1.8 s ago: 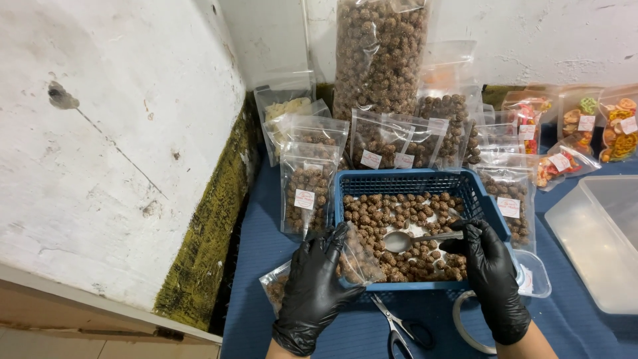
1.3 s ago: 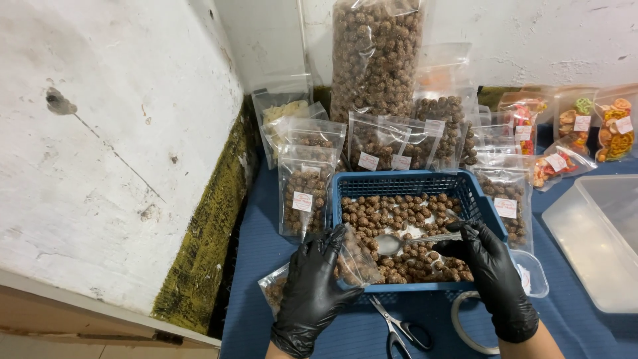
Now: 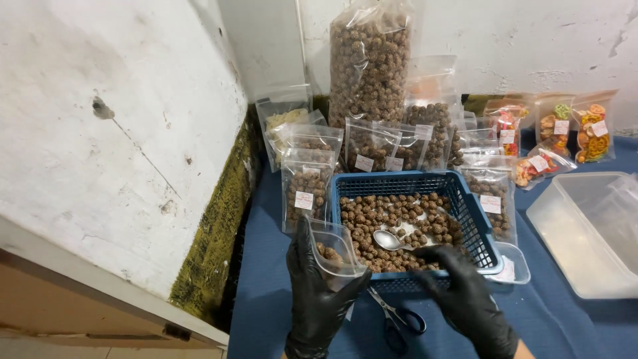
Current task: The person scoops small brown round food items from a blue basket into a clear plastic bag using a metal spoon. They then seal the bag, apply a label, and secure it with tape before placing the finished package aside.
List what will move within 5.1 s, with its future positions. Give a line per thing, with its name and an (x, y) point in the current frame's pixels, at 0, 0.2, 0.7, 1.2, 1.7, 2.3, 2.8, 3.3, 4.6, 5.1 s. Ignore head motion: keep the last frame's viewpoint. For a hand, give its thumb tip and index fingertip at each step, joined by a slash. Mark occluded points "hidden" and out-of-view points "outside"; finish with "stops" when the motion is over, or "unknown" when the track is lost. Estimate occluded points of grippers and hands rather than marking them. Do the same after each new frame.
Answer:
clear zip bag of brown balls: (334, 260) (341, 277) (340, 299) (354, 272) (359, 261) (358, 262) (349, 284) (355, 280) (337, 310) (351, 288)
left hand: (367, 273)/(305, 224) (376, 292)/(310, 240) (257, 279)/(280, 245) (352, 313)/(349, 276) (351, 297)/(350, 267) (352, 300)/(340, 292) (350, 304)/(349, 285) (349, 303)/(349, 278) (334, 299)/(334, 280) (345, 304)/(341, 297)
right hand: (415, 279)/(415, 255) (371, 313)/(372, 288) (377, 304)/(368, 286) (391, 271)/(384, 262) (364, 305)/(361, 282) (364, 305)/(362, 282) (362, 308)/(358, 294) (363, 299)/(360, 281) (353, 304)/(352, 276) (369, 283)/(367, 270)

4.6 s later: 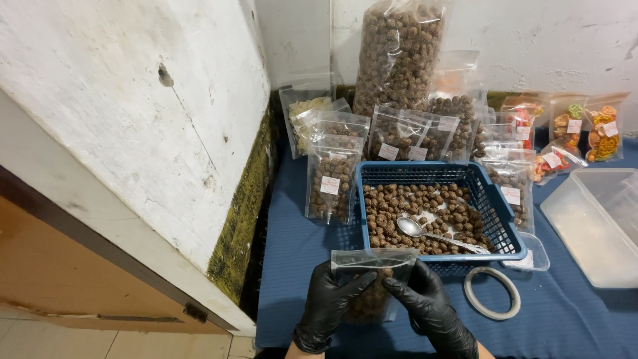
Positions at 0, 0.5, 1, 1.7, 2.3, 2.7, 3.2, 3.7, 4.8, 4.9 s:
clear zip bag of brown balls: (371, 284) (384, 265) (395, 235) (378, 237) (377, 259) (378, 269) (376, 276) (377, 278) (378, 285) (378, 285)
left hand: (371, 273)/(368, 257) (379, 279)/(374, 273) (382, 279)/(379, 262) (378, 271)/(377, 253) (379, 275)/(379, 259) (379, 274)/(379, 256) (377, 268)/(372, 251) (373, 267)/(369, 252) (376, 273)/(372, 263) (376, 272)/(372, 263)
right hand: (386, 280)/(384, 255) (401, 261)/(397, 250) (394, 267)/(394, 262) (386, 284)/(379, 266) (385, 285)/(381, 270) (390, 276)/(385, 262) (390, 274)/(390, 265) (386, 276)/(385, 264) (384, 272)/(385, 270) (385, 272)/(385, 269)

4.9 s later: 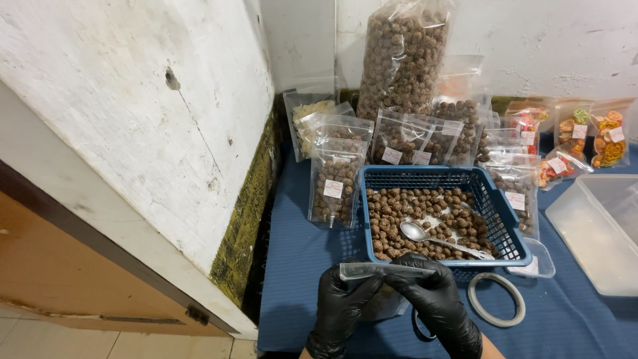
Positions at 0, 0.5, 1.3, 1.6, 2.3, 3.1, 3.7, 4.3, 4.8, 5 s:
clear zip bag of brown balls: (383, 289) (382, 283) (394, 277) (387, 281) (390, 282) (385, 284) (353, 298) (357, 292) (352, 287) (352, 287)
left hand: (381, 276)/(378, 267) (374, 267)/(372, 261) (369, 267)/(365, 263) (369, 267)/(373, 263) (359, 261)/(361, 260) (360, 262)/(358, 268) (319, 265)/(313, 245) (389, 306)/(358, 252) (378, 298)/(355, 245) (379, 299)/(357, 247)
right hand: (390, 276)/(391, 274) (399, 269)/(397, 266) (417, 268)/(415, 265) (382, 268)/(384, 265) (417, 261)/(418, 255) (415, 252)/(410, 253) (377, 301)/(367, 279) (505, 248)/(508, 238) (524, 264)/(525, 252) (528, 262)/(529, 255)

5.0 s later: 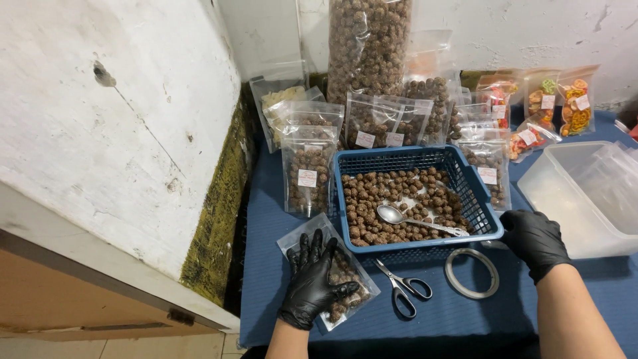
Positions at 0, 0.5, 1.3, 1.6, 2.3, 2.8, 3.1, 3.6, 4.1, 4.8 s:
small white paper label: hidden (515, 216) (330, 279) (335, 284) (330, 277) stops
roll of clear tape: (472, 273) (472, 273) (472, 273) (472, 273) (472, 273) (472, 273) (472, 273) (471, 273) (416, 275) (381, 261)
left hand: (357, 284)/(333, 234) (346, 270)/(332, 236) (318, 256)/(317, 237) (325, 259)/(324, 239) (329, 265)/(320, 238) (320, 260)/(312, 234) (318, 257)/(310, 234) (301, 240)/(301, 231) (381, 294)/(381, 279) (326, 259)/(343, 257)
right hand: (500, 234)/(500, 227) (526, 222)/(528, 210) (342, 269)/(324, 258) (346, 322)/(335, 288) (342, 322)/(334, 282) (342, 324)/(335, 284) (344, 321)/(338, 281) (464, 292)/(463, 276) (412, 306)/(413, 295) (399, 266)/(391, 262)

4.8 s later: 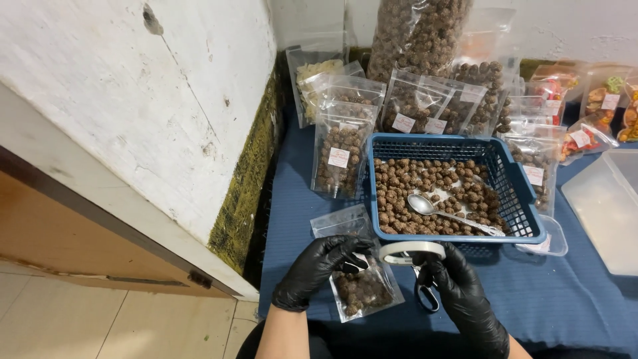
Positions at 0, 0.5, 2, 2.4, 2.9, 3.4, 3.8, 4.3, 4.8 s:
roll of clear tape: (412, 252) (399, 253) (395, 249) (393, 248) (395, 246) (394, 244) (396, 241) (394, 245) (394, 246)
left hand: (358, 243)/(374, 243) (359, 253)/(366, 252) (343, 266)/(337, 266) (347, 264)/(336, 263) (345, 262)/(335, 267) (347, 262)/(335, 267) (344, 261)/(338, 265) (341, 259)/(335, 268) (334, 256)/(332, 261)
right hand: (431, 259)/(421, 254) (420, 262)/(415, 248) (378, 252)/(392, 251) (369, 252)/(390, 253) (380, 248)/(391, 233) (370, 266)/(370, 243) (365, 254)/(367, 242) (366, 249)/(362, 241) (367, 249)/(363, 245)

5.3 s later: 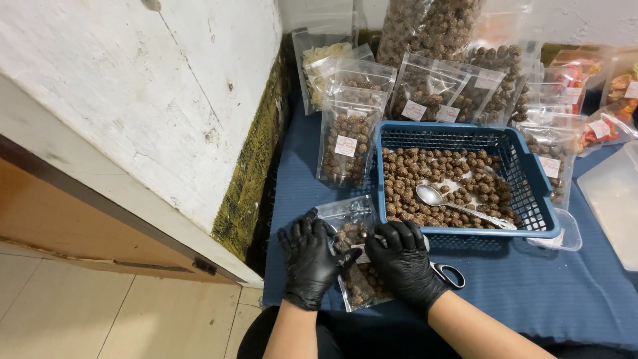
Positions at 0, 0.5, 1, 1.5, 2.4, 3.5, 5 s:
black-handled scissors: (442, 273) (442, 273) (452, 280) (431, 273) (434, 246) (418, 294) (412, 298)
left hand: (357, 246)/(320, 217) (352, 245)/(371, 219) (371, 247)/(376, 230) (370, 247)/(373, 237) (374, 247)/(375, 240) (391, 244)/(391, 234) (388, 245)/(387, 235)
right hand: (372, 240)/(366, 232) (417, 256)/(419, 241) (448, 292)/(459, 289) (437, 286)/(423, 280) (428, 248)/(435, 241) (423, 309)/(422, 292) (412, 306)/(424, 308)

